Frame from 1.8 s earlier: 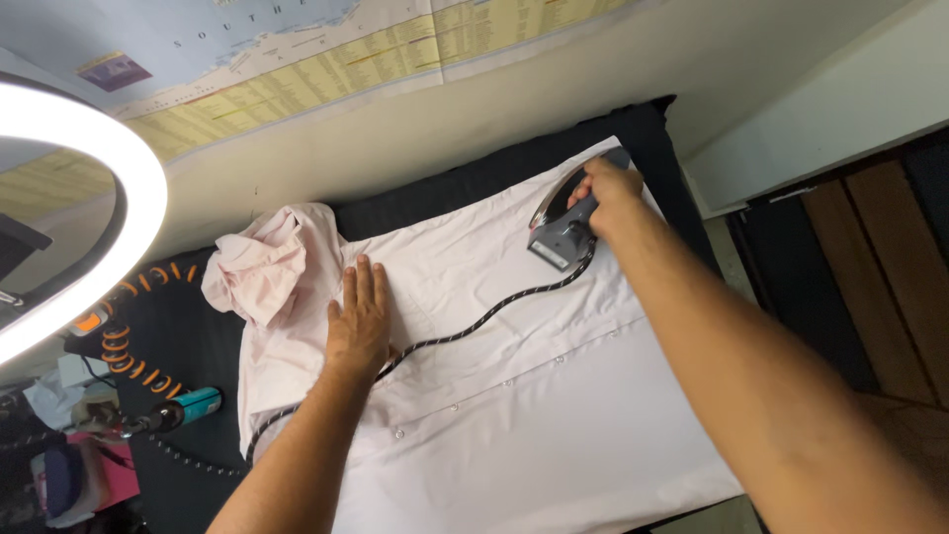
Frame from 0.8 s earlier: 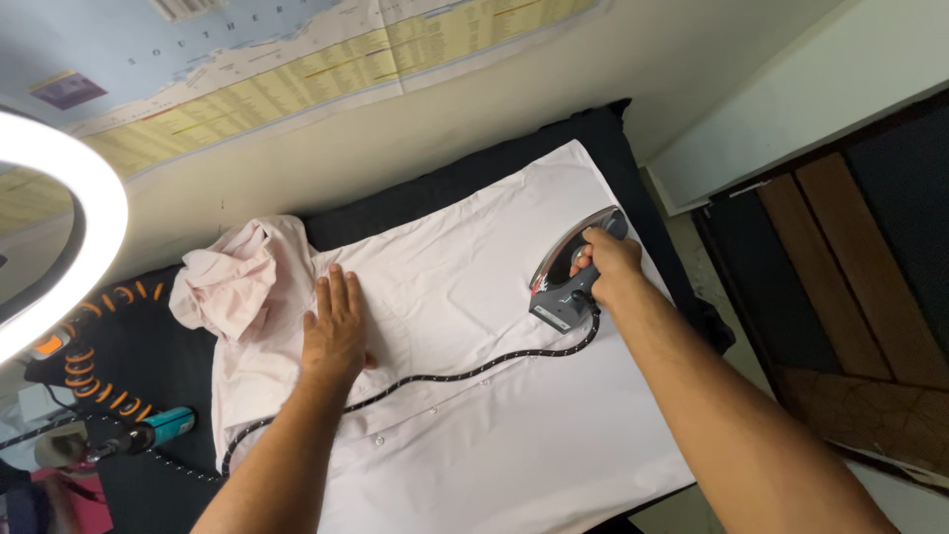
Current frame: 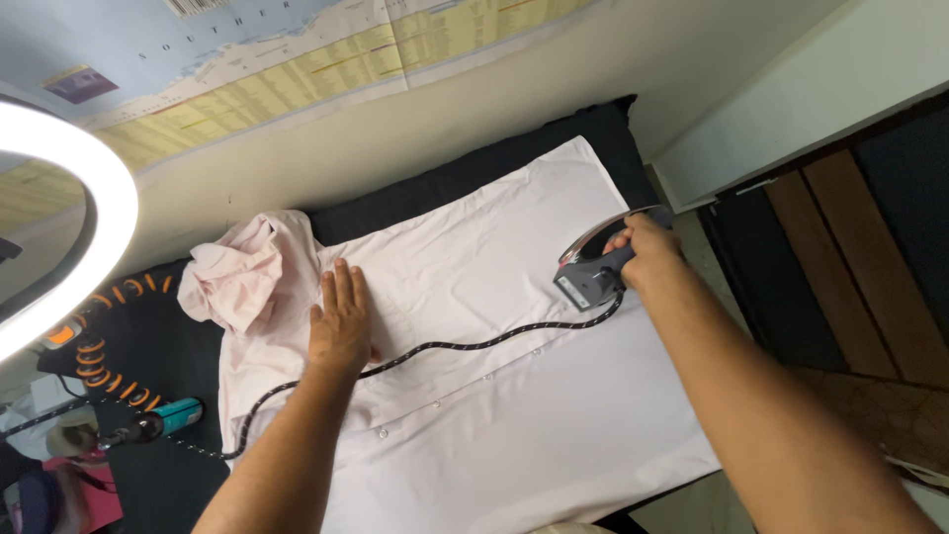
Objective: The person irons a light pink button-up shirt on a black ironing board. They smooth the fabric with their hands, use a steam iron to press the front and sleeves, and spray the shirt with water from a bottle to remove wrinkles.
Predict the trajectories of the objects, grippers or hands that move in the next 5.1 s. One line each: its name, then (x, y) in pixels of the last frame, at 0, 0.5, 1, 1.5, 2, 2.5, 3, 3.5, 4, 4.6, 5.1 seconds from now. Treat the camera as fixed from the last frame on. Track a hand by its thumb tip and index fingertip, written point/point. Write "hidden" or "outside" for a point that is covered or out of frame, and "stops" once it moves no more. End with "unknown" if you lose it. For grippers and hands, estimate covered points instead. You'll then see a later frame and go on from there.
gray and red steam iron: (608, 260) (636, 228) (598, 291) (645, 282) (624, 377) (616, 378) (523, 343) (533, 342) (570, 313) (559, 295) (588, 282)
left hand: (375, 361)/(352, 266) (374, 363)/(351, 269) (374, 358)/(355, 266) (378, 363)/(357, 271) (380, 366)/(358, 272) (388, 364)/(369, 274) (461, 227)/(438, 184) (501, 179)/(489, 178) (493, 179)/(484, 184) stops
right hand: (631, 211)/(632, 219) (669, 185)/(671, 195) (636, 250)/(634, 264) (662, 246)/(667, 257) (623, 337)/(630, 351) (624, 329)/(630, 343) (549, 304)/(542, 317) (555, 306)/(547, 317) (597, 282)/(586, 298) (588, 271)/(579, 284) (626, 252)/(615, 266)

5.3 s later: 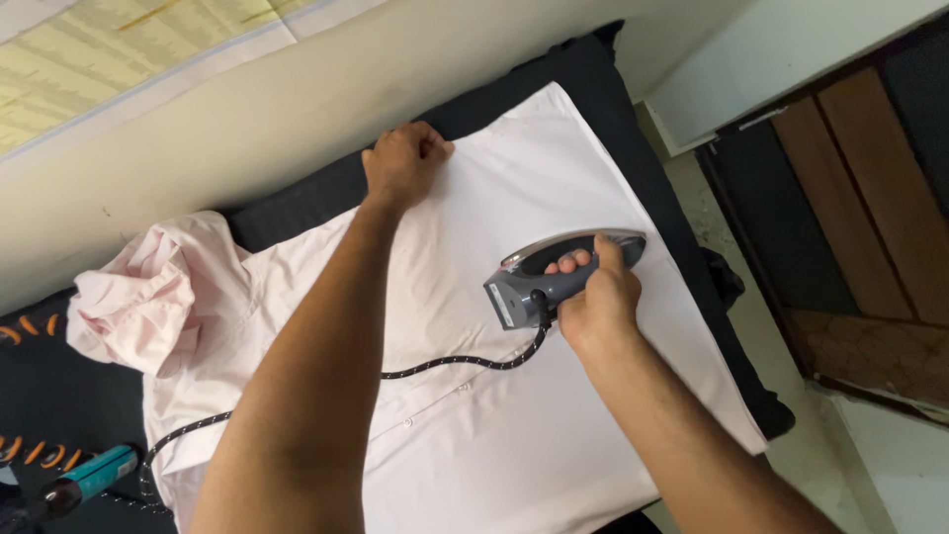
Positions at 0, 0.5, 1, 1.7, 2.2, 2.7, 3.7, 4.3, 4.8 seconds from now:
gray and red steam iron: (558, 276) (539, 272) (510, 288) (515, 228) (513, 195) (514, 194) (568, 216) (590, 203) (568, 212)
left hand: (447, 146)/(439, 151) (435, 168)/(421, 148) (349, 297)/(329, 255) (340, 295)/(301, 248) stops
right hand: (606, 233)/(594, 247) (568, 229)/(565, 239) (534, 239)/(533, 251) (525, 173)/(529, 183) (512, 147)/(520, 158) (510, 150)/(517, 161) (573, 167)/(580, 174) (598, 158)/(605, 162) (566, 148)/(575, 175)

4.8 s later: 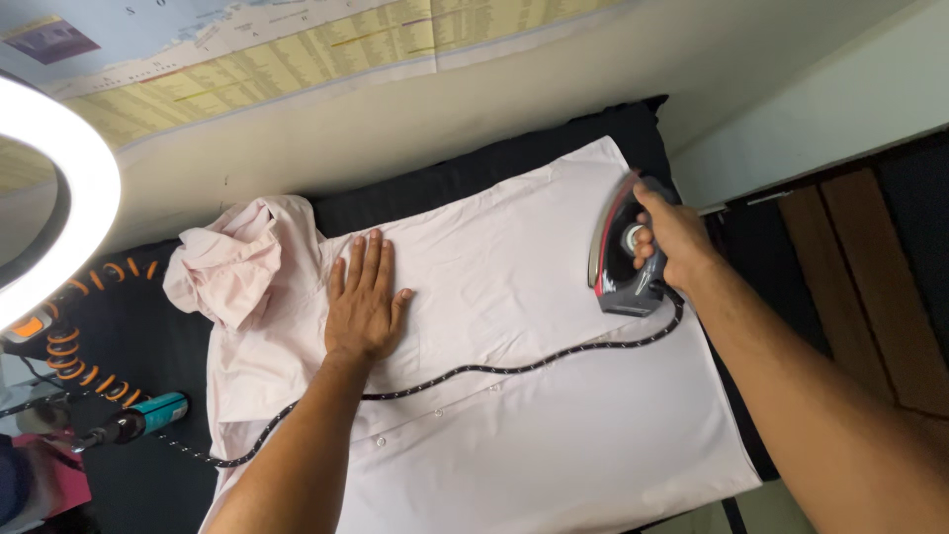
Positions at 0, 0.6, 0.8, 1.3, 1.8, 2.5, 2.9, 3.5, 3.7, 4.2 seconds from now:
gray and red steam iron: (629, 249) (615, 220) (625, 200) (644, 189) (641, 187) (649, 228) (646, 246) (561, 274) (544, 247) (524, 247)
left hand: (409, 286)/(384, 239) (490, 205)/(470, 179) (498, 185)/(479, 183) (488, 184)/(477, 189) (486, 182)/(476, 187) (484, 180)/(473, 185) (454, 202)/(435, 208) (401, 209)/(394, 213) stops
right hand: (636, 192)/(640, 217) (598, 170)/(618, 196) (607, 154)/(627, 178) (619, 148)/(646, 174) (616, 145)/(644, 171) (635, 183)/(657, 210) (638, 197)/(656, 223) (540, 236)/(568, 268) (522, 208)/(545, 240) (498, 199)/(521, 229)

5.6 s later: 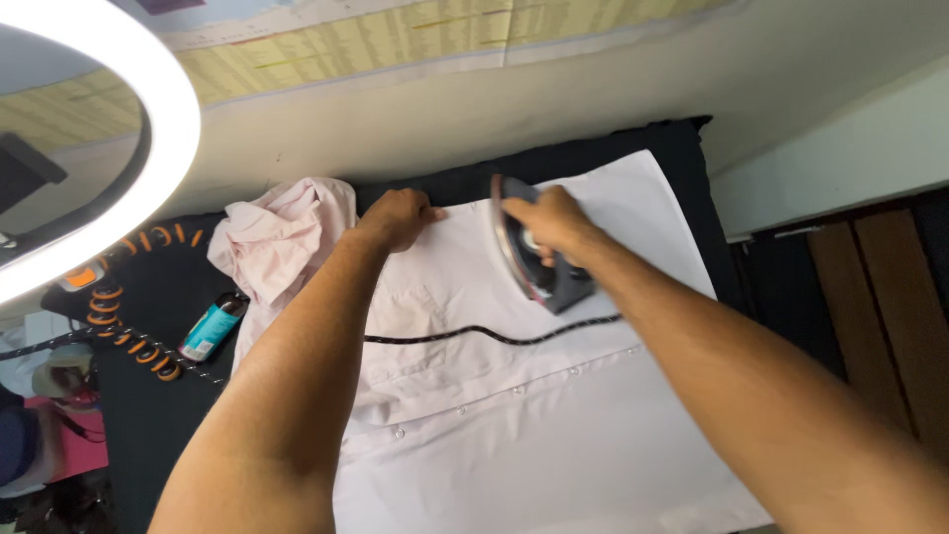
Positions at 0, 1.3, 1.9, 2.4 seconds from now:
gray and red steam iron: (534, 246) (505, 291) (593, 296) (538, 305)
left hand: (443, 209)/(425, 218) (422, 207)/(409, 212) (414, 217)/(409, 206) (411, 386)/(406, 380)
right hand: (512, 202)/(535, 233) (481, 257)/(506, 282) (575, 256)/(592, 283) (507, 267)/(526, 295)

